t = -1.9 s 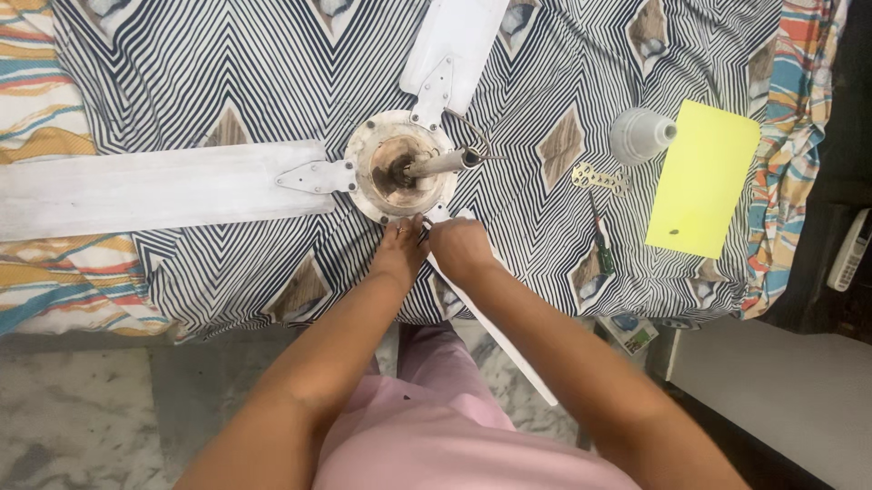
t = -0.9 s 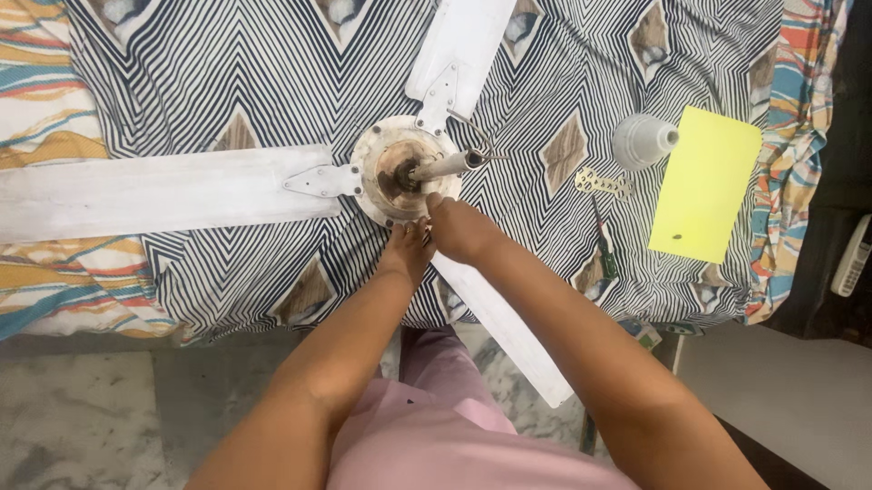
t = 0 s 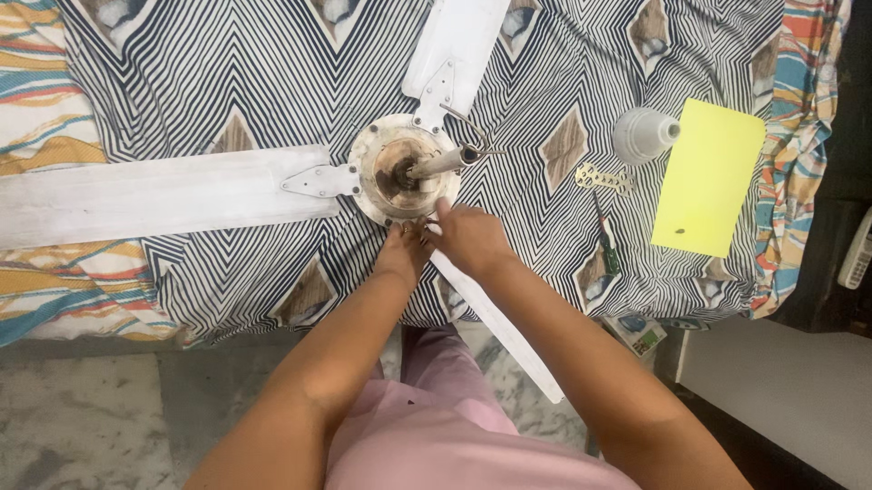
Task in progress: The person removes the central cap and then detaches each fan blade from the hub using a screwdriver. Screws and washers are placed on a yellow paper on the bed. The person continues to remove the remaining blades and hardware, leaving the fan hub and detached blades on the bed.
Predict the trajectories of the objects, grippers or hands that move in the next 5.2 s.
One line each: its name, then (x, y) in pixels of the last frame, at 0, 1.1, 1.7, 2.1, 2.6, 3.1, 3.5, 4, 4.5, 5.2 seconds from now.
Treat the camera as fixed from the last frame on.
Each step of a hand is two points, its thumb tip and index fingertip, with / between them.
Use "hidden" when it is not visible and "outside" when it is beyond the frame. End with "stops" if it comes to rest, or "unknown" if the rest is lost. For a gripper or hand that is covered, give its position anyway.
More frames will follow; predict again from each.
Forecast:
right hand: (435, 235)/(444, 216) (451, 238)/(442, 230) (447, 238)/(444, 228) (435, 243)/(438, 219) (440, 244)/(429, 228) (451, 236)/(446, 233) (441, 238)/(426, 215) (448, 238)/(433, 230) (445, 234)/(453, 232) (454, 234)/(452, 230)

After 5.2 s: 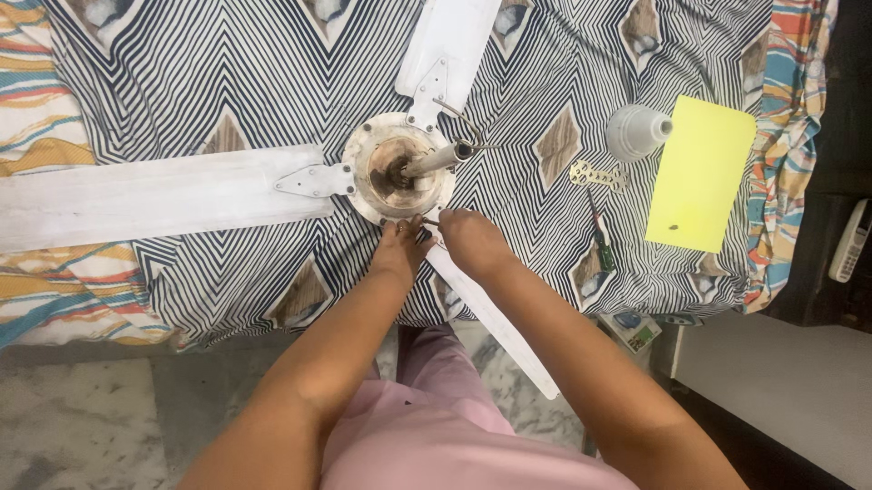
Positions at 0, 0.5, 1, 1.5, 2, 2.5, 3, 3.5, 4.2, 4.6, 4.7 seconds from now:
yellow screwdriver: (433, 222) (438, 220) (459, 222) (523, 211) stops
small screw with washer: hidden hidden (427, 219) (427, 219) (429, 221) (430, 219) (428, 219) (463, 207) (634, 234) (659, 225) (678, 227)
left hand: (407, 263)/(432, 238) (408, 262)/(431, 237) (411, 255)/(433, 237) (406, 261)/(434, 237) (414, 260)/(430, 239) (410, 263)/(427, 238) (414, 266)/(420, 248) (406, 263)/(432, 239) (393, 280)/(423, 236) stops
right hand: (452, 232)/(451, 228) (443, 234)/(455, 224) (475, 229)/(473, 223) (524, 214)/(534, 203) (435, 226)/(436, 214) (429, 223)/(428, 213) (426, 222)/(434, 214) (462, 211)/(466, 204) (627, 236)/(630, 232) (652, 227)/(658, 223) (661, 233)/(673, 229)

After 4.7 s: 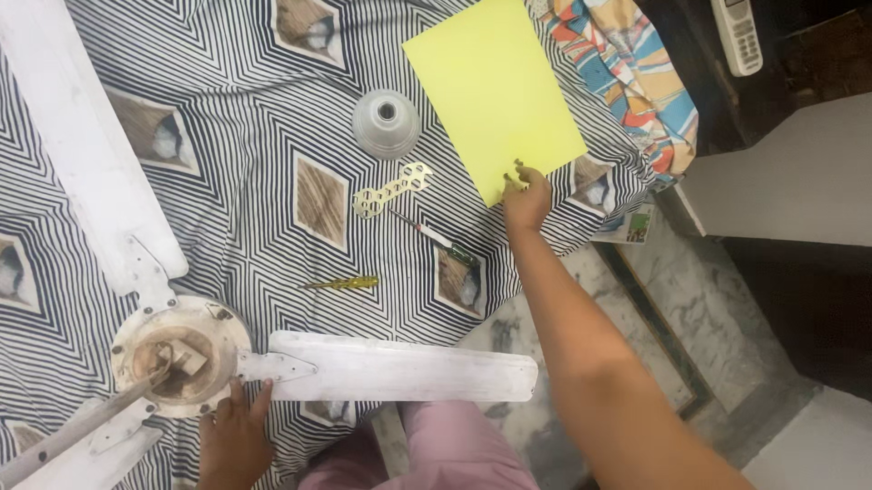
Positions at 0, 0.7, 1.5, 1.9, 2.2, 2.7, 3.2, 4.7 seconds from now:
ceiling fan hub with downrod: (180, 357) (176, 364) (193, 332) stops
white fan blade: (395, 367) (392, 378) (397, 379) outside outside outside outside (129, 50)
left hand: (265, 447)/(263, 385) (250, 446)/(260, 388) (271, 466)/(256, 409) outside/(269, 455) outside outside (250, 442)/(241, 363) (308, 354)/(300, 337)
right hand: (511, 182)/(520, 169) (438, 375)/(457, 357) (497, 403)/(496, 391) (494, 455)/(485, 438) outside/(459, 476) outside outside/(448, 468) (260, 177)/(270, 106)

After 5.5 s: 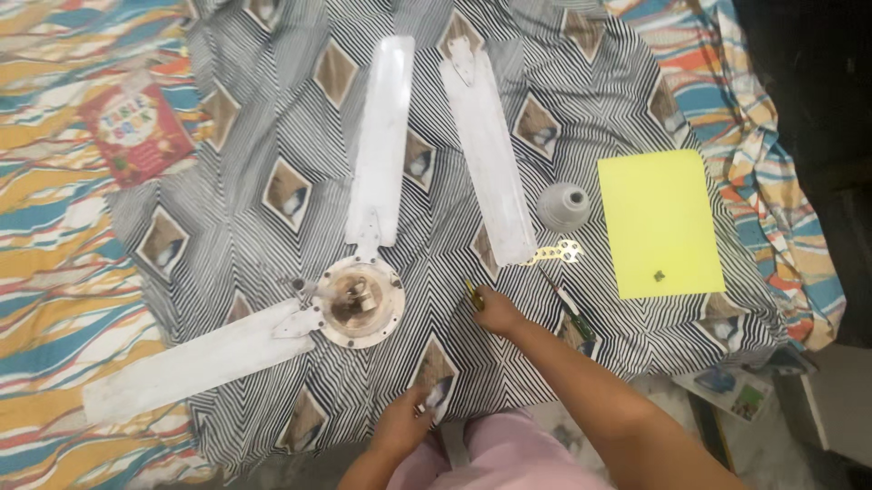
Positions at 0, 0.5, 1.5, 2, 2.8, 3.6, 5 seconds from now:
ceiling fan hub with downrod: (358, 301) (358, 301) (365, 324) (357, 377) (370, 410) (350, 352) (384, 346)
yellow screwdriver: (473, 293) (448, 323) (487, 373) (492, 334) (515, 330) (483, 429) (424, 383)
left hand: (431, 414)/(424, 393) (358, 422)/(350, 402) (334, 277)/(339, 295) (334, 380)/(310, 397) (304, 445)/(268, 446) (345, 368)/(322, 376) (395, 429)/(400, 387)
right hand: (481, 312)/(477, 294) (443, 343)/(448, 327) (472, 380)/(477, 371) (476, 345)/(482, 341) (494, 323)/(500, 314) (471, 408)/(472, 414) (431, 388)/(433, 378)

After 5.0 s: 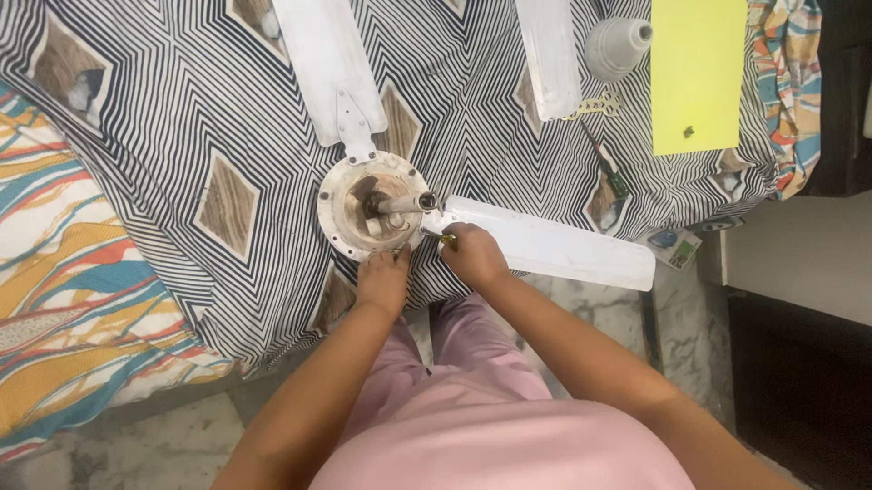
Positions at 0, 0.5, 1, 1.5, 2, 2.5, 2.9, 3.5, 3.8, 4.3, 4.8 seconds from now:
yellow screwdriver: (444, 238) (441, 236) (433, 229) (437, 236) (445, 228) (441, 230) (429, 230) (429, 229) (429, 229) (429, 228) (439, 232)
left hand: (401, 286)/(404, 246) (402, 264)/(403, 255) (404, 265)/(401, 256) (400, 276)/(399, 268) (405, 264)/(410, 247) (401, 264)/(407, 249) (398, 264)/(400, 257) (397, 261)/(402, 250) (397, 262)/(396, 260) (391, 266)/(392, 255) (397, 256)/(413, 225)
right hand: (448, 244)/(448, 235) (446, 240)/(446, 230) (449, 248)/(444, 240) (448, 239)/(442, 213) (449, 211)/(463, 218) (444, 229)/(457, 220) (440, 243)/(434, 240) (446, 244)/(440, 240) (437, 235)/(449, 222) (447, 240)/(438, 236) (452, 231)/(457, 228)

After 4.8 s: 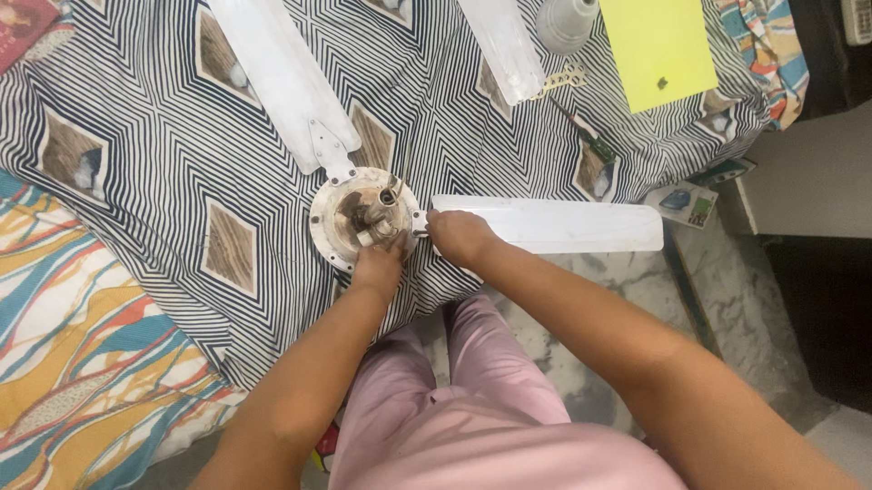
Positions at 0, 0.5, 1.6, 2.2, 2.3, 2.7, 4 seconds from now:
left hand: (390, 266)/(402, 233) (387, 272)/(403, 251) (377, 268)/(399, 252) (377, 271)/(401, 248) (378, 273)/(402, 252) (377, 273)/(402, 245) (385, 283)/(405, 241)
right hand: (434, 231)/(439, 227) (432, 258)/(431, 257) (417, 228)/(434, 221) (424, 235)/(424, 222) (421, 229)/(428, 219) (436, 242)/(426, 241) (432, 241)/(416, 224)

